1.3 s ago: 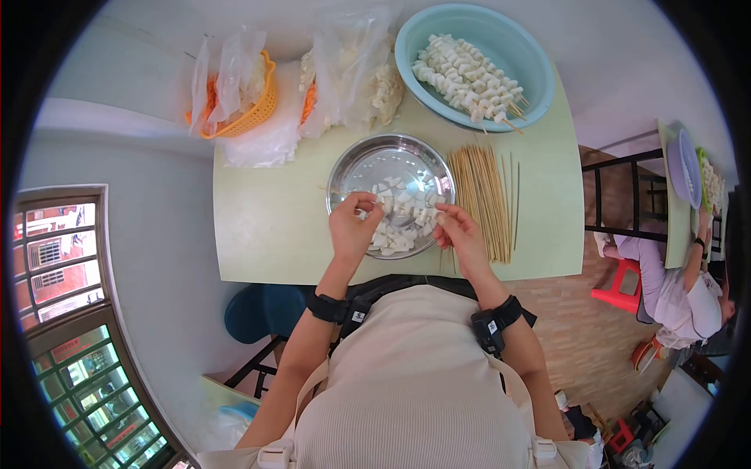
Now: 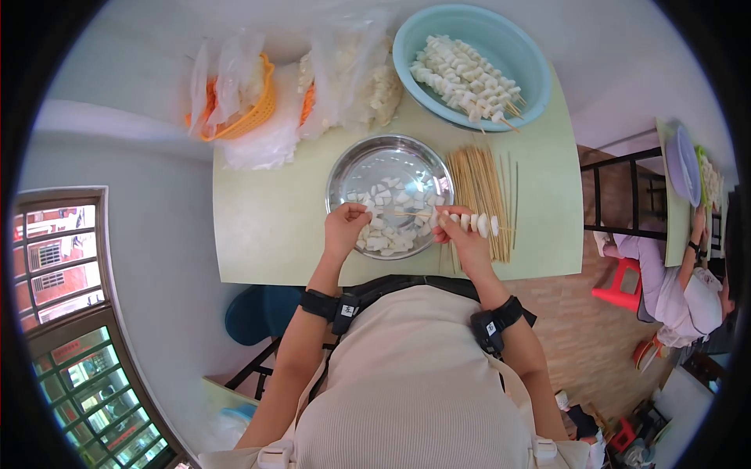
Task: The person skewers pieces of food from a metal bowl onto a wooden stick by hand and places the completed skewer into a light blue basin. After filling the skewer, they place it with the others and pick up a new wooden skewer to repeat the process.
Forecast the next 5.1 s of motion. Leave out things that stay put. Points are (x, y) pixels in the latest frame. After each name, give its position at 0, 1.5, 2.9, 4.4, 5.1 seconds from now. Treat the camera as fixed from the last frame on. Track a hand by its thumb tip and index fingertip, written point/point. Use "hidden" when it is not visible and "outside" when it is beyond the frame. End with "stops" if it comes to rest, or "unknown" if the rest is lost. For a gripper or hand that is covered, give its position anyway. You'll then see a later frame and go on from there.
wooden skewer with white food pieces: (458, 220) (429, 217) (427, 216) (455, 227) (450, 229)
left hand: (370, 218)/(366, 212) (385, 203)/(380, 198) (379, 216)/(376, 207) stops
right hand: (442, 218)/(439, 211) (419, 227)/(423, 200) (473, 206)/(444, 203) (434, 226)/(429, 216) (427, 229)/(424, 219)

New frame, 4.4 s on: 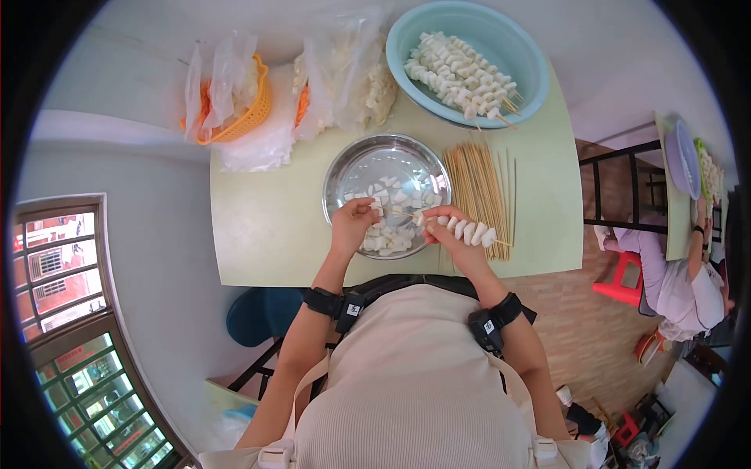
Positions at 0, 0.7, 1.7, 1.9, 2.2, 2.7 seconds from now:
wooden skewer with white food pieces: (453, 226) (448, 228) (447, 227) (461, 214) stops
white food piece: (375, 204) (377, 207) (407, 216) (436, 207) stops
left hand: (375, 213)/(373, 203) (374, 212)/(372, 206) (396, 219)/(394, 212) (369, 212)/(366, 203) (391, 217)/(389, 206) (385, 213)/(379, 206)
right hand: (431, 225)/(426, 216) (425, 229)/(422, 219) (424, 227)/(419, 215) (452, 213)/(447, 205) (455, 212)/(451, 206) (449, 216)/(445, 210)

